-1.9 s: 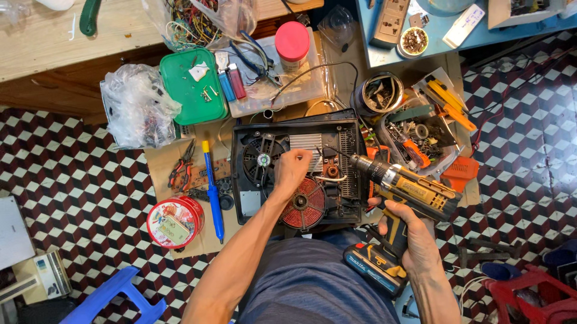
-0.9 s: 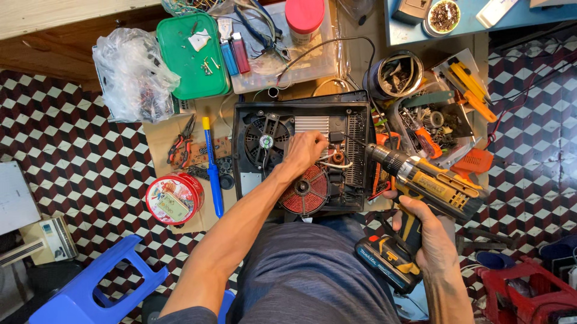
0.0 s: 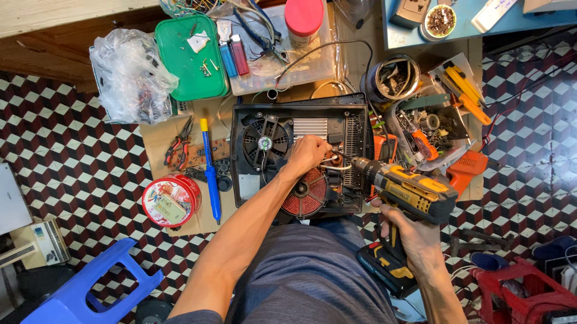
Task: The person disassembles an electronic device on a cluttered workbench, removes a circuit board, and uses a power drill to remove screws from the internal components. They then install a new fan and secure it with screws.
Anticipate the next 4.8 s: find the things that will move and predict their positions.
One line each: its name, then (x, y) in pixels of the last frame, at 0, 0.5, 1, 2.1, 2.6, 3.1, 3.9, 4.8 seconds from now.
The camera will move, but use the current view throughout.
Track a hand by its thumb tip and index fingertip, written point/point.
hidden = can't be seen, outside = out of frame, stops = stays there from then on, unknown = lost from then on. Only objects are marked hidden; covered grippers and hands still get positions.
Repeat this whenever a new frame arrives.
left hand: (328, 144)/(327, 148) (328, 144)/(328, 148) (328, 145)/(329, 149) (327, 153)/(329, 145) (327, 160)/(323, 156) (329, 159)/(325, 155) stops
right hand: (384, 208)/(383, 195) (381, 205)/(379, 193) (365, 210)/(372, 197) (366, 190)/(369, 178) (363, 172)/(366, 154) (354, 164)/(360, 138) (357, 163)/(360, 145) (357, 167)/(361, 149)

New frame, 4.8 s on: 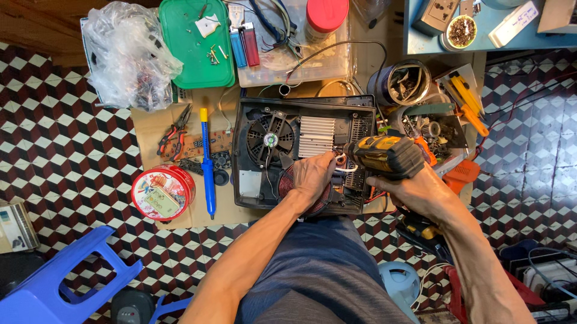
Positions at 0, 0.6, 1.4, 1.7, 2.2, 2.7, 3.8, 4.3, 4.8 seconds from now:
right hand: (367, 180)/(370, 159) (369, 180)/(371, 157) (368, 177)/(372, 161) (367, 174)/(372, 157) (376, 173)/(385, 161) (391, 158)/(393, 143) (382, 165)/(383, 146) stops

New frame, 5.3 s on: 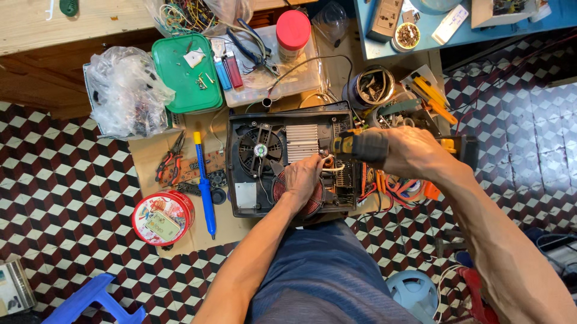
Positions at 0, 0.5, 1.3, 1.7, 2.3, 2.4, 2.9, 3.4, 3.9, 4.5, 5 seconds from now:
left hand: (322, 161)/(317, 161) (298, 160)/(309, 154) (310, 165)/(318, 159) (291, 168)/(292, 158) (309, 163)/(308, 159) (317, 162)/(313, 155) (322, 159)/(320, 149) (322, 157)/(318, 152) (322, 158)/(319, 154) stops
right hand: (369, 157)/(369, 142) (396, 224)/(403, 209) (421, 216)/(414, 195) (410, 209)/(410, 185) (374, 197)/(376, 179) (372, 196)/(373, 178) (369, 191)/(370, 179) (356, 175)/(359, 147) (357, 174)/(355, 141) (345, 175)/(356, 148) (346, 180)/(357, 150)

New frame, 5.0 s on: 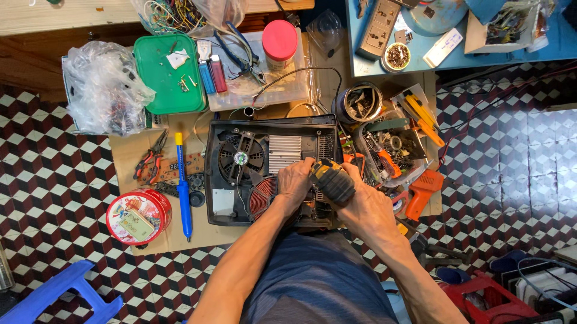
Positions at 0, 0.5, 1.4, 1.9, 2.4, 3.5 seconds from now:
left hand: (312, 170)/(311, 165) (315, 161)/(313, 161) (304, 169)/(306, 164) (319, 181)/(317, 180) (317, 178)/(315, 178) (320, 178)/(316, 183)
right hand: (327, 195)/(342, 165) (341, 199)/(349, 178) (368, 203)/(371, 203) (373, 200)/(374, 194) (364, 201)/(366, 198) (335, 193)/(351, 183)

